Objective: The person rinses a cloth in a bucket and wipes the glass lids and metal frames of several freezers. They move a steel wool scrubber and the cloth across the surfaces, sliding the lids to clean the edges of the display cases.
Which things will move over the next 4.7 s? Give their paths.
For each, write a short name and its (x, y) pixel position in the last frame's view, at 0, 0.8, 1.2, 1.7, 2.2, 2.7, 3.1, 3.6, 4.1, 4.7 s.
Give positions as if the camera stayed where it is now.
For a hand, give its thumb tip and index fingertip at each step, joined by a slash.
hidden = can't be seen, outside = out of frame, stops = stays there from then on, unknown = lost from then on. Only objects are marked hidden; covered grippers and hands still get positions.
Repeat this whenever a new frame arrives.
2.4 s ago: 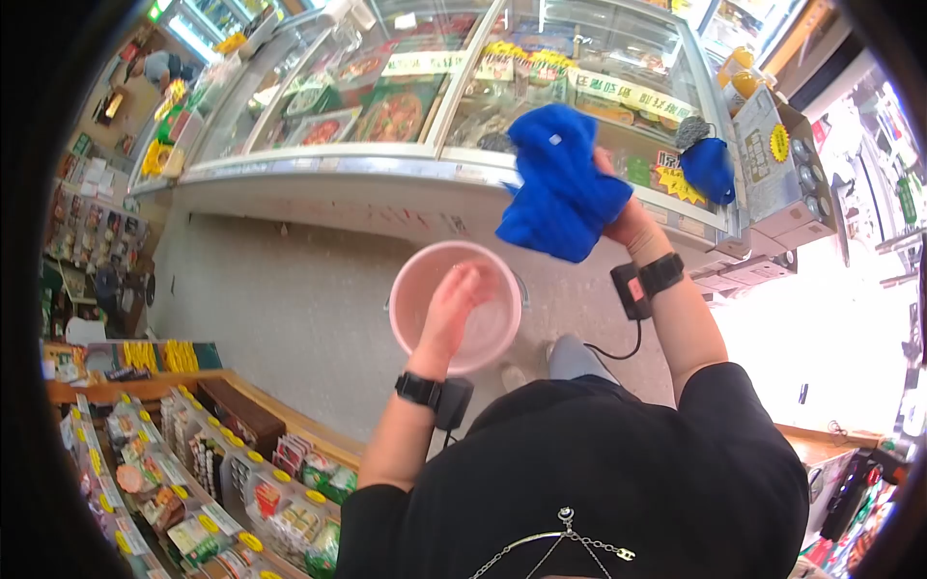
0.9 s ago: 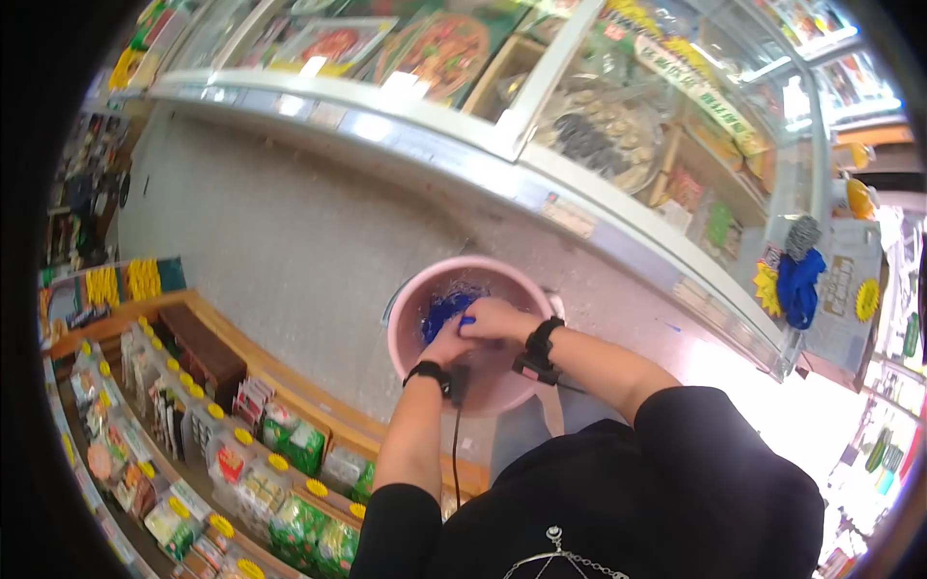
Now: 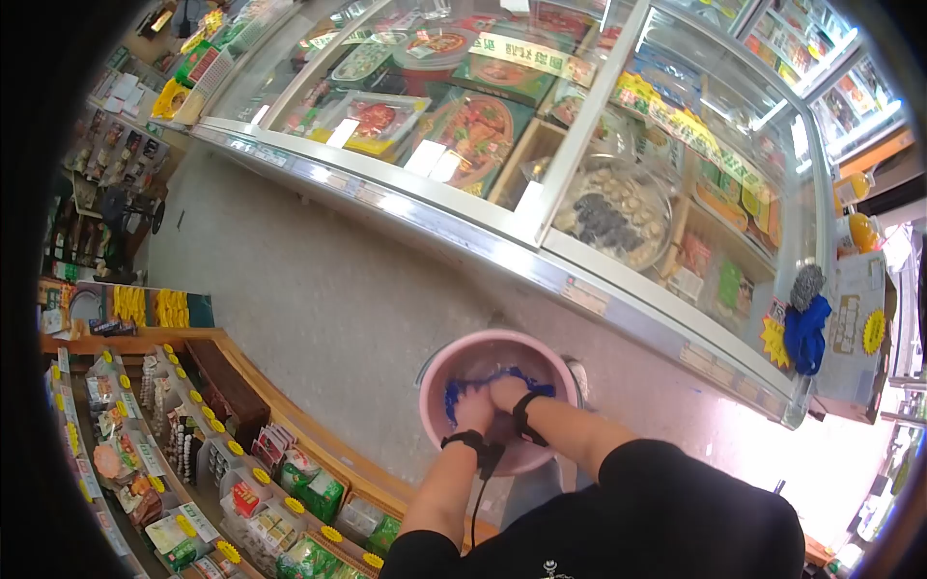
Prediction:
blue cloth: (485, 388) (496, 388) (496, 374) (489, 383) (484, 375) (495, 410) (472, 444) (480, 414) (484, 415) (479, 408)
left hand: (488, 394)/(486, 385) (489, 388)/(485, 375) (494, 391)/(489, 380) (486, 381)/(472, 369) (489, 391)/(484, 387) (487, 418)/(477, 397) (513, 425)/(502, 409) (454, 421)/(464, 396) (450, 395)/(478, 384) (468, 386)/(474, 379)
right hand: (493, 388)/(494, 386) (504, 388)/(503, 373) (502, 383)/(506, 370) (496, 372)/(495, 361) (506, 381)/(505, 378) (492, 414)/(482, 404) (484, 482)/(475, 467) (498, 380)/(485, 385) (478, 391)/(478, 362) (493, 440)/(483, 395)

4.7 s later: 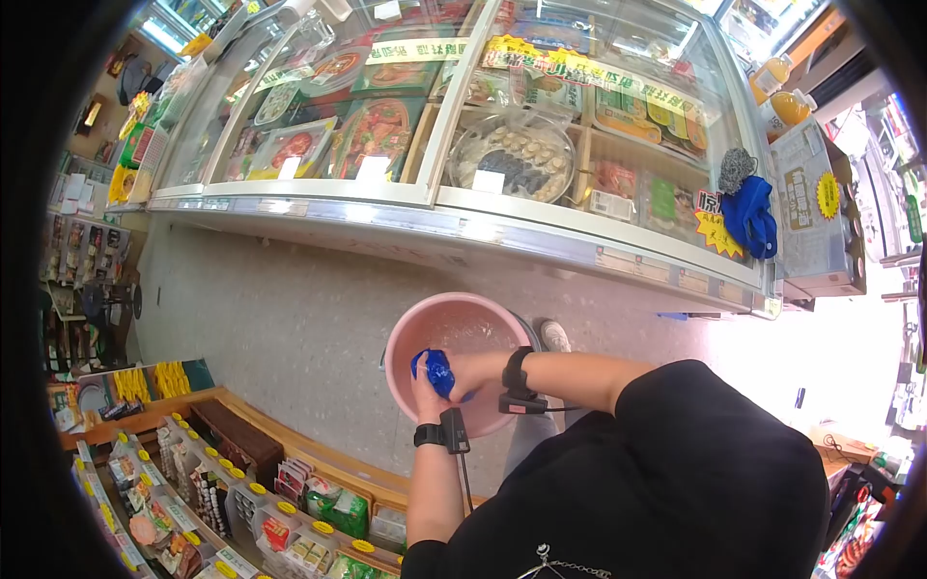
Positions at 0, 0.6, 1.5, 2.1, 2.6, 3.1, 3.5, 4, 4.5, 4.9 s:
blue cloth: (436, 372) (425, 394) (436, 374) (424, 397) (434, 384) (448, 385) (485, 390) (748, 344) (829, 324) (816, 299)
blue cloth: (750, 216) (750, 216) (750, 216) (750, 216) (750, 216) (750, 216) (750, 216) (750, 216) (752, 216) (731, 187)
steel wool scrubber: (736, 169) (736, 169) (736, 169) (736, 169) (736, 169) (736, 169) (736, 169) (736, 169) (744, 160) (696, 164)
left hand: (420, 353)/(427, 347) (385, 364)/(405, 350) (424, 352)/(422, 353) (406, 371)/(408, 372) (426, 362)/(427, 366) (435, 371)/(437, 361) (471, 380)/(461, 329) (755, 292)/(760, 271) (763, 216)/(750, 155) (737, 167)/(723, 148)
right hand: (453, 398)/(438, 360) (424, 388)/(418, 399) (439, 390)/(443, 372) (421, 406)/(411, 397) (450, 407)/(452, 375) (460, 403)/(465, 372) (539, 315)/(530, 297) (756, 340)/(751, 306) (854, 312)/(830, 300) (834, 280)/(815, 268)

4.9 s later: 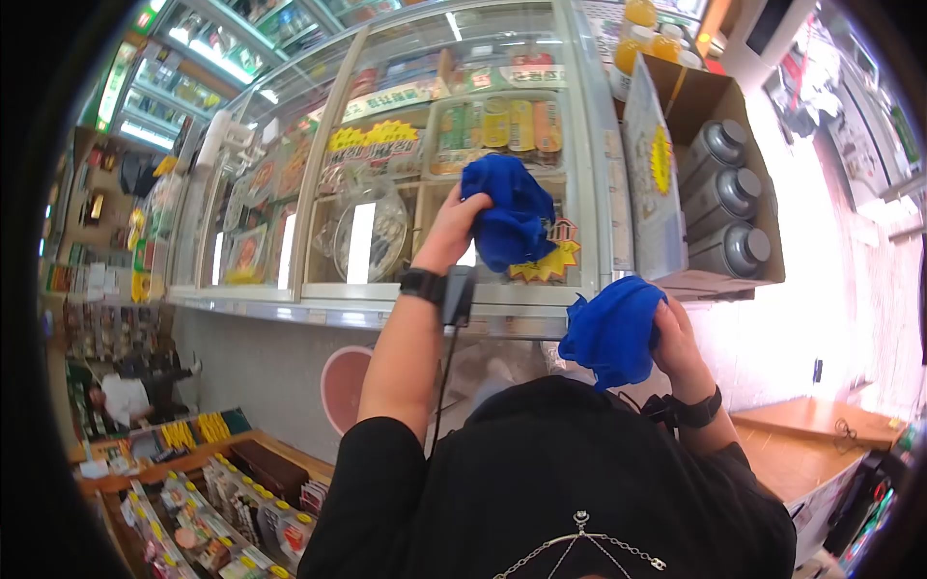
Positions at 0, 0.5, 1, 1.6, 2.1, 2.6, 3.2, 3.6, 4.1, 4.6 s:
blue cloth: (614, 330) (501, 238) (449, 209) (404, 200) (369, 217) (419, 230) (564, 211) (556, 166) (561, 304) (557, 270)
blue cloth: (508, 211) (338, 332) (290, 385) (295, 358) (283, 351) (292, 355) (297, 327) (298, 338) (300, 325) (294, 340)
steel wool scrubber: (449, 210) (337, 278) (261, 335) (274, 305) (262, 300) (273, 301) (291, 266) (291, 278) (296, 262) (289, 281)
left hand: (488, 194)/(486, 174) (307, 332)/(321, 312) (254, 392)/(266, 355) (255, 359)/(270, 324) (245, 354)/(259, 317) (262, 340)/(273, 314) (260, 319)/(282, 285) (262, 321)/(283, 293) (263, 319)/(283, 286) (257, 341)/(277, 305)
right hand: (651, 296)/(623, 282) (538, 199)/(542, 175) (433, 202)/(448, 179) (387, 148)/(387, 131) (332, 212)/(331, 183) (400, 258)/(388, 235) (539, 194)/(576, 175) (528, 154)/(561, 120) (558, 298)/(583, 282) (556, 274)/(582, 243)

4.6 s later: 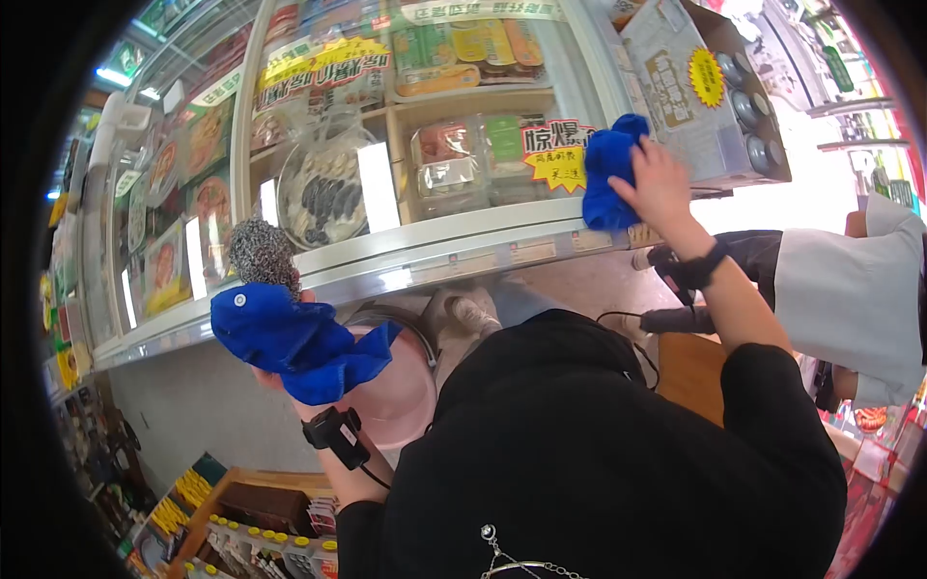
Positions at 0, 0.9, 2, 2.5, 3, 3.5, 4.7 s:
blue cloth: (614, 174) (635, 210) (283, 293) (402, 151) (549, 51) outside (279, 111)
blue cloth: (298, 342) (296, 326) (307, 456) (281, 435) (272, 357) (250, 342) (267, 372)
steel wool scrubber: (264, 256) (265, 237) (236, 415) (209, 370) (229, 275) (207, 278) (220, 302)
left hand: (248, 367)/(265, 295) (241, 332)/(268, 269) (273, 471)/(265, 412) (254, 405)/(238, 360) (252, 349)/(251, 307) (241, 325)/(254, 279) (266, 358)/(274, 319)
right hand: (617, 177)/(638, 145) (648, 212)/(670, 208) (261, 308)/(278, 287) (411, 139)/(431, 138) (522, 54)/(547, 30) outside (312, 122)/(284, 116)

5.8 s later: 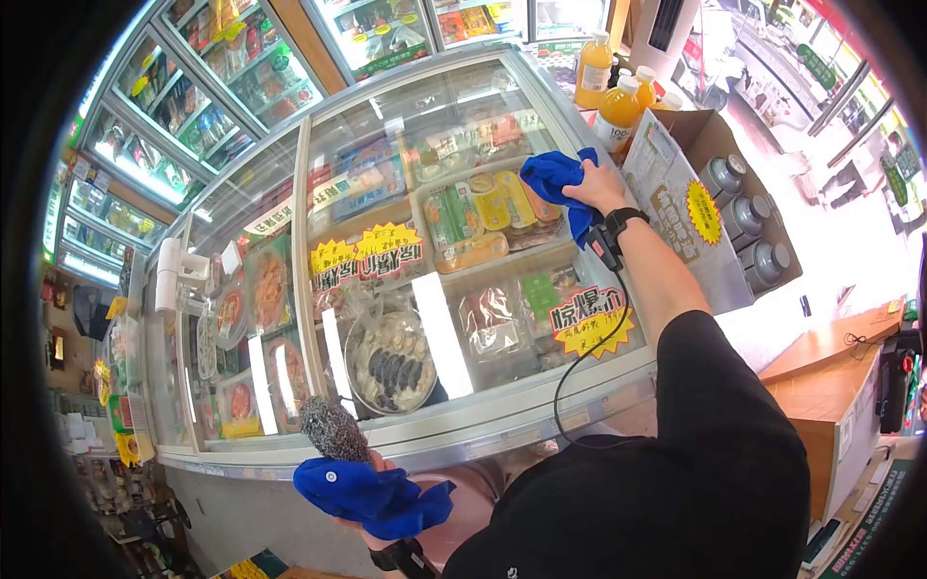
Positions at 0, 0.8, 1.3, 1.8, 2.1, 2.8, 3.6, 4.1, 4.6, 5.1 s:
blue cloth: (565, 185) (444, 233) (636, 176) (606, 227) (530, 116) (517, 101) (602, 252) (633, 340) (711, 419) (717, 375)
blue cloth: (371, 495) (378, 443) (387, 485) (400, 517) (393, 505) (394, 452) (391, 530) (398, 562) (394, 553) hidden
steel wool scrubber: (333, 431) (352, 369) (355, 408) (363, 453) (355, 447) (366, 400) (348, 470) (354, 507) (353, 497) hidden
sliding glass freezer lid: (435, 239) (365, 265) (371, 297) stops
left hand: (323, 517)/(350, 458) (344, 422)/(362, 388) (372, 464)/(368, 440) (378, 499)/(380, 469) (376, 507)/(380, 472) (366, 444)/(370, 425) (379, 524)/(373, 493) (387, 549)/(379, 520) (373, 539)/(374, 512) unknown
right hand: (567, 187)/(586, 162) (449, 237)/(463, 208) (596, 129)/(591, 105) (596, 176)/(598, 155) (527, 83)/(541, 69) (526, 113)/(517, 99) (608, 266)/(605, 263) (646, 357)/(634, 341) (732, 427)/(725, 412) (750, 358)/(749, 359)

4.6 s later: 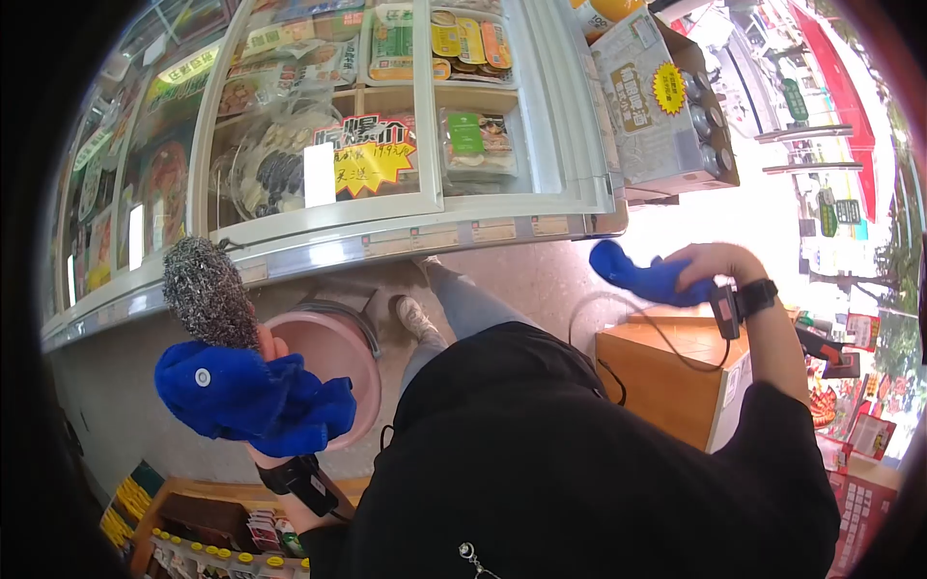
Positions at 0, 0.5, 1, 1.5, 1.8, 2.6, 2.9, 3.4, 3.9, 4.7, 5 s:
blue cloth: (647, 275) (652, 239) (574, 162) (573, 168) (574, 170) (613, 213) (629, 261) (634, 236) (552, 193) (592, 205) (623, 262)
blue cloth: (253, 397) hidden hidden hidden (277, 246) (272, 297) (283, 280) (278, 284) (278, 282) (303, 247) (301, 242)
steel wool scrubber: (209, 294) hidden hidden hidden (272, 160) (262, 192) (279, 173) (269, 178) (268, 188) (295, 157) (298, 149)
right hand: (673, 284)/(661, 273) (692, 226)/(685, 235) (568, 176)/(572, 175) (571, 192)/(565, 187) (575, 191)/(566, 186) (653, 213)/(641, 211) (676, 240)/(662, 235) (667, 206)/(654, 205) (561, 212)/(548, 195) (589, 222)/(603, 210) (653, 245)/(659, 246)

